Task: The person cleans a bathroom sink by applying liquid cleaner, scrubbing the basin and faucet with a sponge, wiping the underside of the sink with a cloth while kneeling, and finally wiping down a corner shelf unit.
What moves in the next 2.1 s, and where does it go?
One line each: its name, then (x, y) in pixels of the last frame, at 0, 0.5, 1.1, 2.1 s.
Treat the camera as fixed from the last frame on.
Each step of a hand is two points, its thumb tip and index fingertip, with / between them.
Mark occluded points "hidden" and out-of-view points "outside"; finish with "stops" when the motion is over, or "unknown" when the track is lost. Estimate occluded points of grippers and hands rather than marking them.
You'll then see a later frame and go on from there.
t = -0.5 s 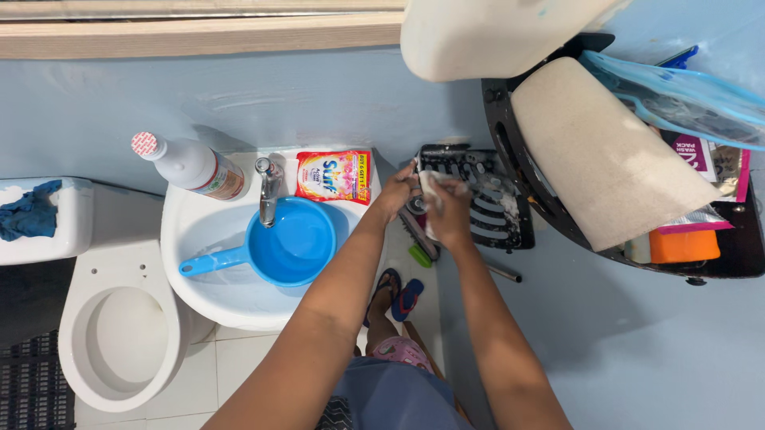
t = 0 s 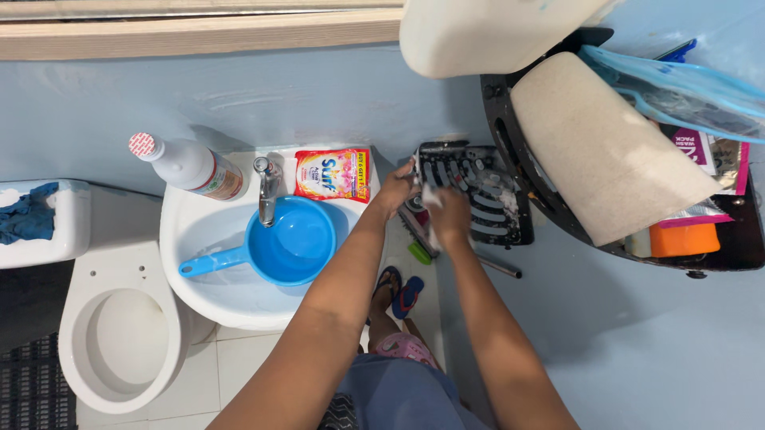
white cleaning cloth: (432, 203) (427, 198) (454, 213) (441, 223)
right hand: (430, 203)/(438, 197) (429, 191)/(433, 186) (454, 226)/(455, 220) (461, 228)/(463, 222)

